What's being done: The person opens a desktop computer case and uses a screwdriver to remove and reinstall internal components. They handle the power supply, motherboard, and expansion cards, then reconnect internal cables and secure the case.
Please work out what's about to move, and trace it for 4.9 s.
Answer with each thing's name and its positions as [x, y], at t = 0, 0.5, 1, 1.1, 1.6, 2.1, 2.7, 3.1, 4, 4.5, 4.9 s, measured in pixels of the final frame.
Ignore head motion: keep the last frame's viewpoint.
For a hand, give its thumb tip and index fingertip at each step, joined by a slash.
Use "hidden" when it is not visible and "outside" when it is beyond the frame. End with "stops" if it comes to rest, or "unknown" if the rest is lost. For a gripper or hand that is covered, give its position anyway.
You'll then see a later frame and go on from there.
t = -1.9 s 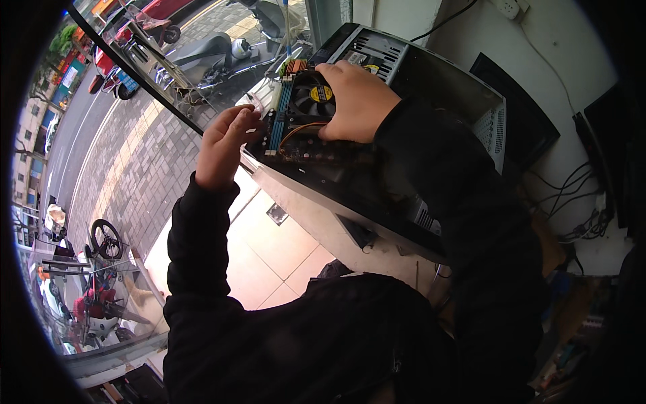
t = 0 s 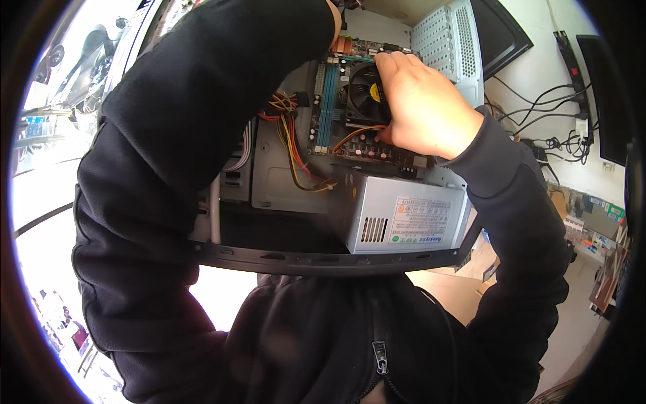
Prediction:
motherboard with black CPU fan: [367, 103] [362, 108] [363, 111] [364, 109] [364, 110] [382, 106] [380, 109] [375, 104] [371, 97] [377, 103] [377, 101]
left hand: [290, 45]/[292, 29] [324, 33]/[312, 28] [321, 37]/[313, 27] [323, 37]/[314, 29] [323, 38]/[317, 26] [344, 130]/[381, 68] [335, 125]/[382, 83] [342, 126]/[384, 86] [350, 126]/[383, 85] [353, 121]/[391, 85] [350, 115]/[391, 82]
right hand: [395, 109]/[390, 73] [386, 127]/[382, 75] [392, 129]/[388, 82] [394, 129]/[388, 82] [406, 133]/[392, 76] [427, 233]/[442, 235] [419, 248]/[435, 245] [421, 248]/[437, 247] [424, 243]/[438, 246] [426, 246]/[439, 247] [443, 245]/[451, 236]

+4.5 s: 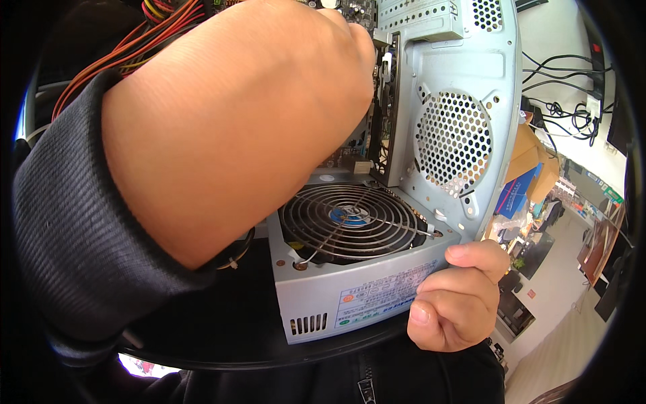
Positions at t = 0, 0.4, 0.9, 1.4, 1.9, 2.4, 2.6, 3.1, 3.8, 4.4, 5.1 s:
motherboard with black CPU fan: [308, 86] [305, 83] [295, 54] [296, 53] [282, 68] stops
metal I/O shield plate: [386, 111] [386, 111] [386, 111] [386, 111] [358, 73] [387, 66] [417, 60] hidden outside hidden [546, 165]
left hand: [276, 115]/[337, 42] [269, 108]/[336, 38] [287, 101]/[340, 25] [348, 77]/[363, 52] [353, 42]/[353, 38] outside [519, 65]/[517, 25] unknown
right hand: [402, 302]/[419, 301] [425, 304]/[439, 289] [447, 144]/[420, 121] [391, 106]/[379, 92] [375, 88]/[357, 86] [460, 92]/[451, 79] [545, 106]/[531, 69] [514, 41]/[495, 17] [560, 96]/[541, 59] [625, 200]/[609, 155] unknown

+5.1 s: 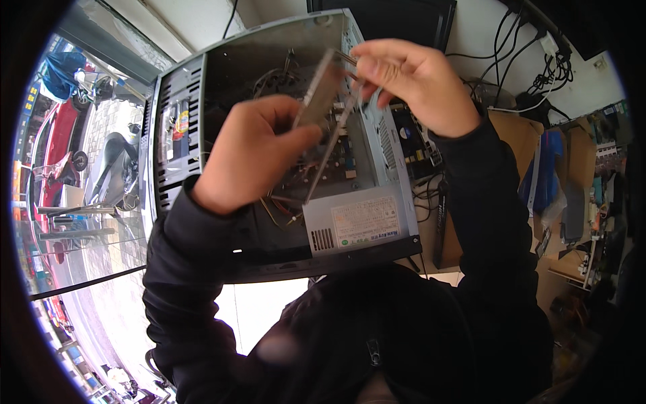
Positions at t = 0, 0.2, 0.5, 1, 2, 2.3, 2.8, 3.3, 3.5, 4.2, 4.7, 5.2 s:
motherboard with black CPU fan: [315, 151] [315, 151] [315, 151] [315, 151] [315, 151] [315, 151] [315, 151] [315, 151] [315, 151] [315, 151] [315, 151] [306, 141]
metal I/O shield plate: [328, 119] [323, 125] [358, 154] [372, 145] [374, 142] [372, 140] [368, 144] [368, 140] [367, 136] [370, 150] [366, 148] [362, 147]
left hand: [315, 133]/[312, 132] [323, 125]/[320, 121] [356, 156]/[352, 154] [372, 170]/[368, 168] [369, 170]/[369, 166] [369, 164]/[368, 163] [367, 157]/[364, 154] [367, 155]/[373, 149] [371, 150]/[371, 151] [369, 186]/[360, 179] [372, 176]/[361, 166] [309, 162]/[315, 108]
right hand: [361, 66]/[349, 64] [405, 83]/[398, 87] [383, 140]/[379, 143] [378, 140]/[371, 137] [374, 145]/[368, 138] [374, 150]/[371, 144] [399, 152]/[391, 152] [394, 167]/[399, 116] [396, 164]/[399, 115] [396, 175]/[401, 135] [396, 173]/[401, 134] [398, 167]/[405, 133]

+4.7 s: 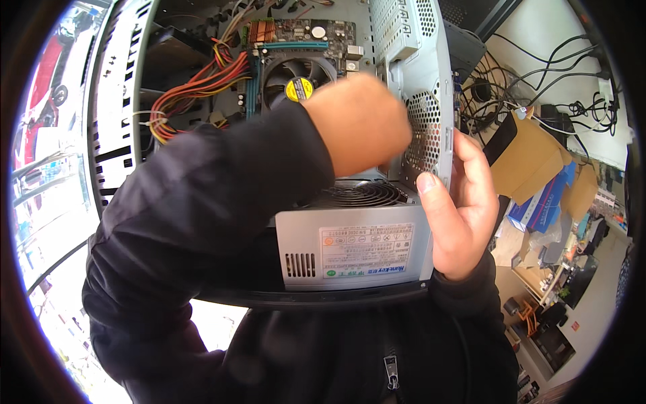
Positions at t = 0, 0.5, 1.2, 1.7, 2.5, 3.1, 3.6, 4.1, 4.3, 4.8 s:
motherboard with black CPU fan: [299, 87] [295, 91] [311, 101] [312, 100] [315, 100] [319, 106] [326, 103] [325, 102] [324, 101] [328, 114]
left hand: [378, 156]/[366, 140] [295, 119]/[318, 47] [313, 128]/[333, 69] [321, 126]/[343, 68] [317, 130]/[335, 70] [314, 137]/[350, 66] [313, 129]/[358, 60] [302, 125]/[356, 61] [299, 123]/[356, 63] [289, 113]/[337, 52]

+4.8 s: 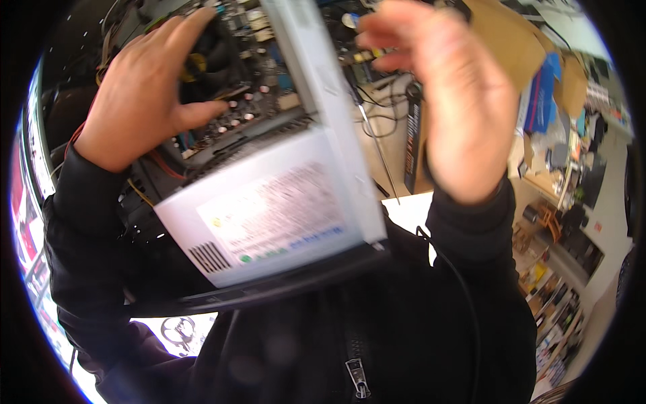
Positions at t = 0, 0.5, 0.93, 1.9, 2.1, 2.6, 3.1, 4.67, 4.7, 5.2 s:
motherboard with black CPU fan: [217, 73] [199, 64] stops
long screwdriver with black handle: [367, 126] [367, 126] [388, 132] [519, 274] [521, 283] [508, 277] [518, 254] outside outside outside
right hand: [427, 39]/[396, 13] [377, 156]/[382, 146] [394, 166]/[396, 162] [507, 249]/[500, 232] [504, 253]/[500, 239] [495, 238]/[485, 232] [520, 226]/[509, 211] unknown

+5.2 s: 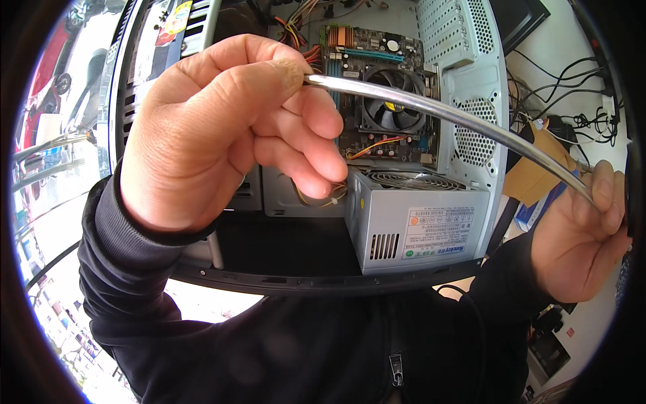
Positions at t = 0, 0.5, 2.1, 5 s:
long screwdriver with black handle: [520, 144] [523, 177] [519, 192] [531, 76]
small metal screw: [304, 78] [311, 117] hidden [338, 26]
left hand: [266, 45]/[301, 65] [242, 39]/[305, 53] [124, 13]/[130, 17] [95, 11]/outside

